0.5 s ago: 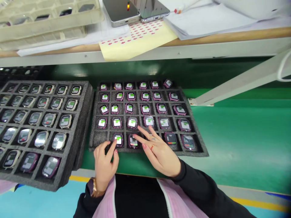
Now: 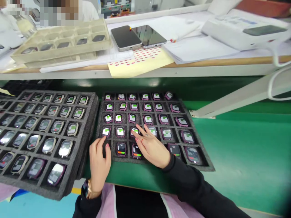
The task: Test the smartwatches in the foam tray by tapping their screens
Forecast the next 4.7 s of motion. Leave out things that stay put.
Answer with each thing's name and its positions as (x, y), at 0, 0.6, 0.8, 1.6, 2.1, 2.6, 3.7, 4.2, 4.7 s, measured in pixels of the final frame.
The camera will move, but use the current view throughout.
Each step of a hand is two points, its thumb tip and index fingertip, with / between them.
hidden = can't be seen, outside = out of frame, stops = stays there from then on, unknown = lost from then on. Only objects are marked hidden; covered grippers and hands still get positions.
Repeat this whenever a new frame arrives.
left hand: (107, 146)/(106, 137) (107, 142)/(102, 132) (107, 141)/(103, 131) (107, 141)/(101, 131) (107, 140)/(102, 131) (109, 144)/(103, 134) (116, 154)/(108, 143) stops
right hand: (138, 139)/(129, 134) (122, 138)/(116, 133) (135, 135)/(127, 130) (159, 141)/(149, 134) (185, 142)/(173, 132) (186, 141)/(172, 131) (199, 124)/(184, 117) (185, 119)/(171, 118) (174, 119)/(161, 115)

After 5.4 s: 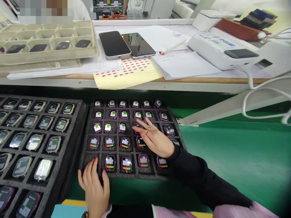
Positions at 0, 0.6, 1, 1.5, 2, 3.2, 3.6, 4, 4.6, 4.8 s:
right hand: (141, 132)/(131, 129) (126, 131)/(118, 128) (112, 135)/(105, 132) (103, 132)/(97, 131) (96, 130)/(92, 130) (110, 118)/(107, 119) (124, 115)/(118, 116) (124, 118)/(120, 117) (143, 116)/(135, 116) (140, 116)/(133, 116)

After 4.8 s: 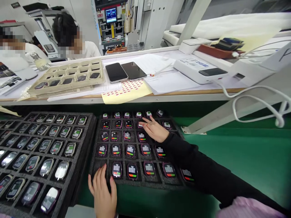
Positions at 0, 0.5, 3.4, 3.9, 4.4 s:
right hand: (143, 125)/(137, 126) (159, 123)/(150, 124) (165, 112)/(158, 114) (156, 111)/(148, 113) (146, 112)/(139, 114)

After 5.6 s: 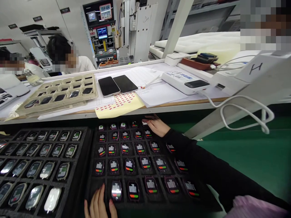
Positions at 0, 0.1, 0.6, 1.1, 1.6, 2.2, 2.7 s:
right hand: (147, 122)/(140, 123) (144, 121)/(138, 123) (125, 124)/(120, 127) (120, 125)/(116, 128) (123, 123)/(120, 127) (117, 125)/(113, 128) (107, 128)/(108, 129)

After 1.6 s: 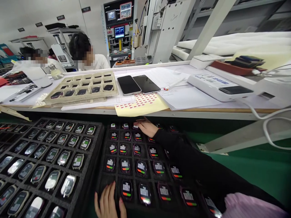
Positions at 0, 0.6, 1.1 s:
right hand: (137, 123)/(133, 127) (131, 124)/(125, 126) (120, 126)/(121, 126)

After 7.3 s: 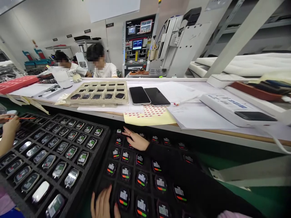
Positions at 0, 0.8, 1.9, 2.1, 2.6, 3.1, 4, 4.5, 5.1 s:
purple smartwatch: (124, 197) (124, 197) (129, 198) (128, 198) (128, 188) (179, 172) (169, 156) (172, 161) (174, 161)
purple smartwatch: hidden hidden outside outside outside (229, 189) (231, 181) (228, 185) (227, 185)
right hand: (128, 138)/(122, 126) (139, 146)/(131, 144) outside outside (229, 214)/(213, 210) (230, 202)/(202, 159) (231, 198)/(208, 155) (225, 195)/(204, 156) (223, 191)/(202, 156)

